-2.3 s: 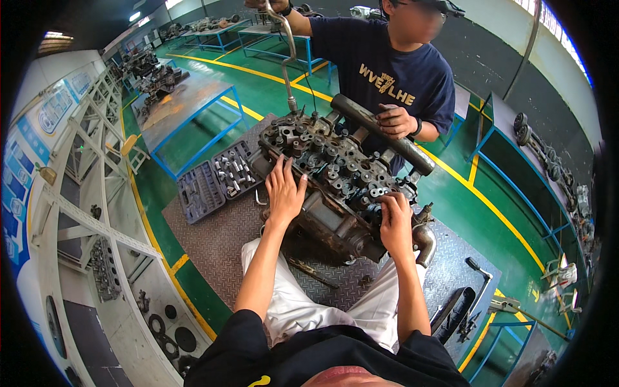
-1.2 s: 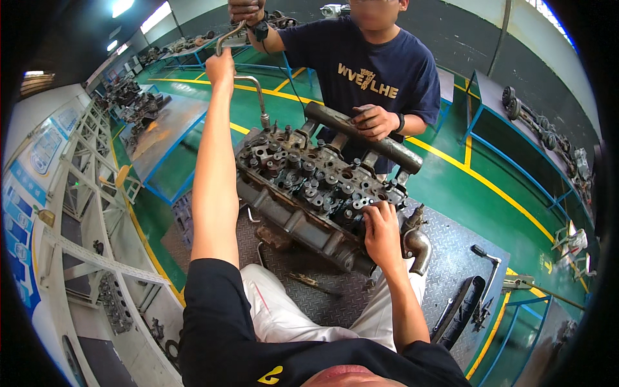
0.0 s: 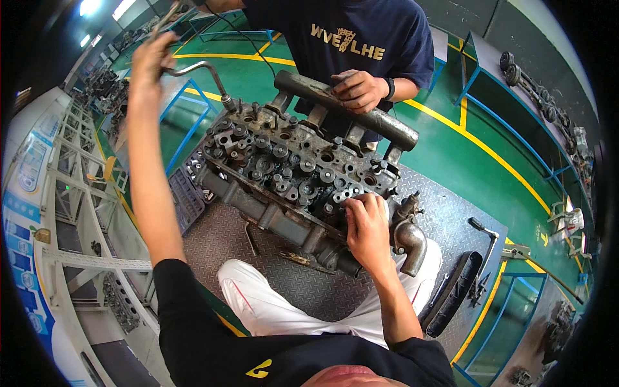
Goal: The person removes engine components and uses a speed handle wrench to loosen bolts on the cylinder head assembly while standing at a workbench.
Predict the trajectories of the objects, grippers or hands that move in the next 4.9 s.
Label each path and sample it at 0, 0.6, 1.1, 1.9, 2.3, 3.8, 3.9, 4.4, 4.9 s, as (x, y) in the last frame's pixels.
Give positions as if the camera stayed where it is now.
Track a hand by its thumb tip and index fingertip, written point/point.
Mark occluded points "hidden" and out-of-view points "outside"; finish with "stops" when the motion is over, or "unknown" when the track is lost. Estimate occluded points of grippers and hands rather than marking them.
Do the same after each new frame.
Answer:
steel speed handle wrench: (162, 60) (190, 51) (205, 12) (188, 70) (179, 26) (205, 18) (197, 21) (167, 67) (111, 235)
left hand: (174, 33)/(174, 38) (203, 13)/(194, 26) (258, 16)/(244, 23) (186, 18)/(180, 23) (203, 17)/(199, 22) (231, 2)/(220, 14) (221, 2)/(207, 18) (165, 16)/(151, 38) (51, 199)/(68, 235)
right hand: (351, 211)/(349, 202) (341, 210)/(339, 202) (348, 212)/(345, 203) (334, 210)/(331, 203) (340, 210)/(337, 201) (347, 209)/(345, 201) (346, 208)/(344, 200) (348, 208)/(347, 201) (361, 191)/(358, 188)

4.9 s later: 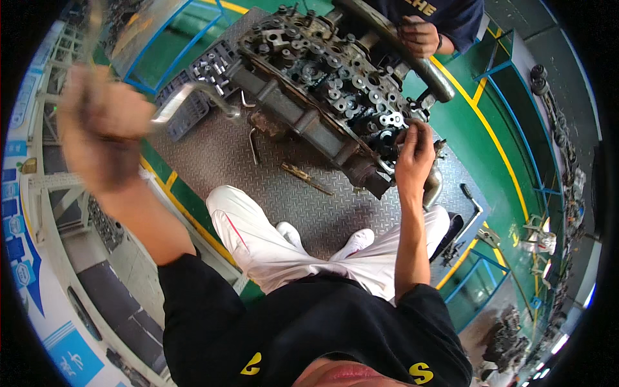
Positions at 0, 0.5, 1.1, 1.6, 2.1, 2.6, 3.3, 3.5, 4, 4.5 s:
steel speed handle wrench: (155, 118) (269, 173) (154, 139) (169, 77) (156, 43) (158, 50) (184, 9) (200, 2) outside (211, 1)
small chrome socket: hidden (297, 156) (288, 57) (279, 59) (235, 115) (251, 170) hidden hidden hidden hidden
left hand: (74, 77)/(90, 124) (242, 206)/(225, 238) (152, 147)/(139, 179) (170, 76)/(152, 100) (160, 26)/(148, 37) (162, 34)/(152, 45) (184, 44)/(182, 39) (179, 26)/(180, 17) (194, 41)/(197, 35) (218, 40)/(218, 32)
right hand: (410, 127)/(407, 123) (295, 120)/(286, 130) (274, 51)/(281, 39) (266, 52)/(277, 40) (232, 107)/(235, 116) (237, 178)/(231, 184) unknown

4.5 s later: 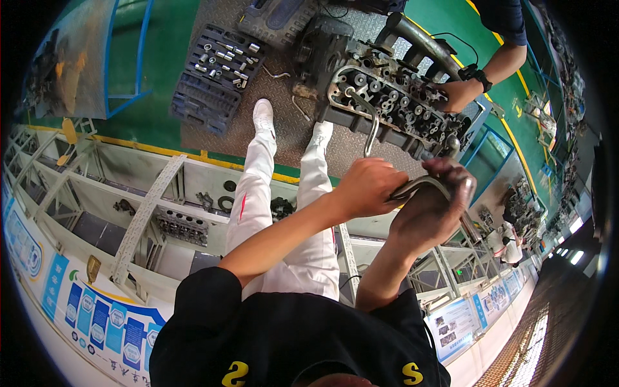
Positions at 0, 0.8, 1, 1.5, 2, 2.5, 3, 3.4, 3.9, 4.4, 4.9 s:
steel speed handle wrench: (379, 169) (407, 162) (432, 152) (448, 161) (467, 134) (461, 123) (443, 120) (480, 120) (487, 105) (422, 90) (473, 126)
left hand: (401, 201)/(392, 189) (422, 173)/(408, 167) (448, 130)/(429, 132) (304, 172)/(284, 136) (220, 196)/(211, 183) (214, 195)/(206, 182) (213, 189)/(207, 175) (210, 190)/(204, 176) (205, 186)/(200, 176) (206, 186)/(203, 176) (195, 169)/(195, 160)
right hand: (468, 182)/(450, 176) (444, 169)/(446, 176) (423, 216)/(426, 223) (475, 209)/(468, 229) (510, 165)/(504, 191) (522, 156)/(514, 181) (508, 161)/(497, 192) (512, 159)/(504, 190) (522, 155)/(513, 180) (505, 128)/(504, 157) (482, 144)/(477, 155)

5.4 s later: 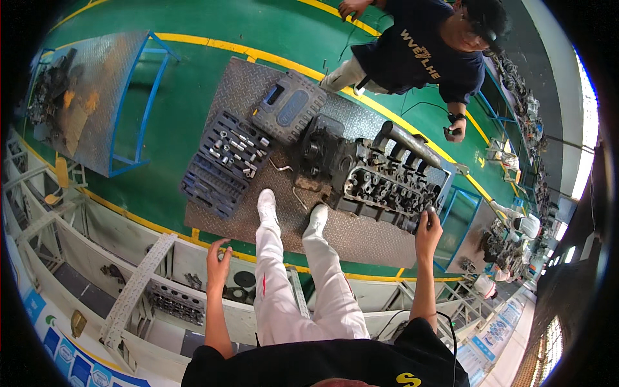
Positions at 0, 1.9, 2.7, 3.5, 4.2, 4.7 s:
left hand: (230, 248)/(228, 241) (357, 207)/(355, 174) (325, 212)/(302, 179) (439, 174)/(458, 149) (265, 203)/(224, 170) unknown
right hand: (426, 212)/(425, 212) (422, 183)/(442, 173) (411, 318)/(422, 315) (415, 307)/(417, 306) (414, 298)/(419, 292) (366, 321)/(365, 319)

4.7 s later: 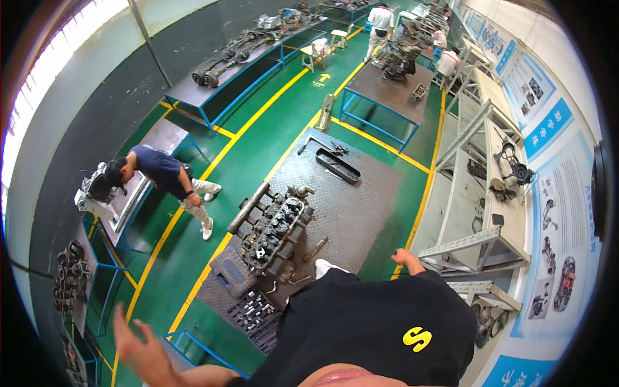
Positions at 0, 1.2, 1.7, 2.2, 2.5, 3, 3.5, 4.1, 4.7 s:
right hand: (391, 257)/(394, 255) (385, 236)/(388, 233) (373, 234)/(375, 231) (377, 232)/(378, 229) (374, 226)/(377, 226) (352, 211)/(354, 212) (317, 207)/(318, 205) (359, 218)/(362, 219) (351, 203)/(353, 204)

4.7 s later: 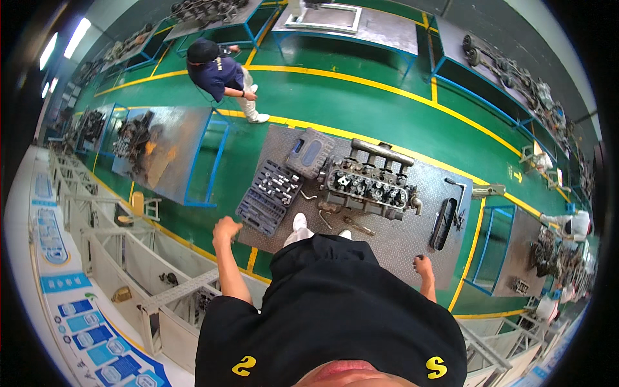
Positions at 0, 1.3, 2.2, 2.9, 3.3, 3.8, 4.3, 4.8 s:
small dark metal part: hidden hidden (340, 131) (316, 205) (302, 210) (300, 223) (277, 213) (294, 186)
left hand: (241, 226)/(234, 230) (255, 266)/(252, 272) (253, 226)/(250, 227) (312, 205)/(313, 208) (302, 210)/(306, 214) (301, 221)/(303, 220) (284, 211)/(279, 209) (288, 186)/(284, 175)
right hand: (415, 257)/(414, 259) (410, 236)/(410, 237) (334, 129)/(343, 126) (317, 203)/(319, 202) (303, 210)/(300, 207) (301, 223)/(296, 220) (282, 213)/(273, 209) (304, 190)/(298, 179)

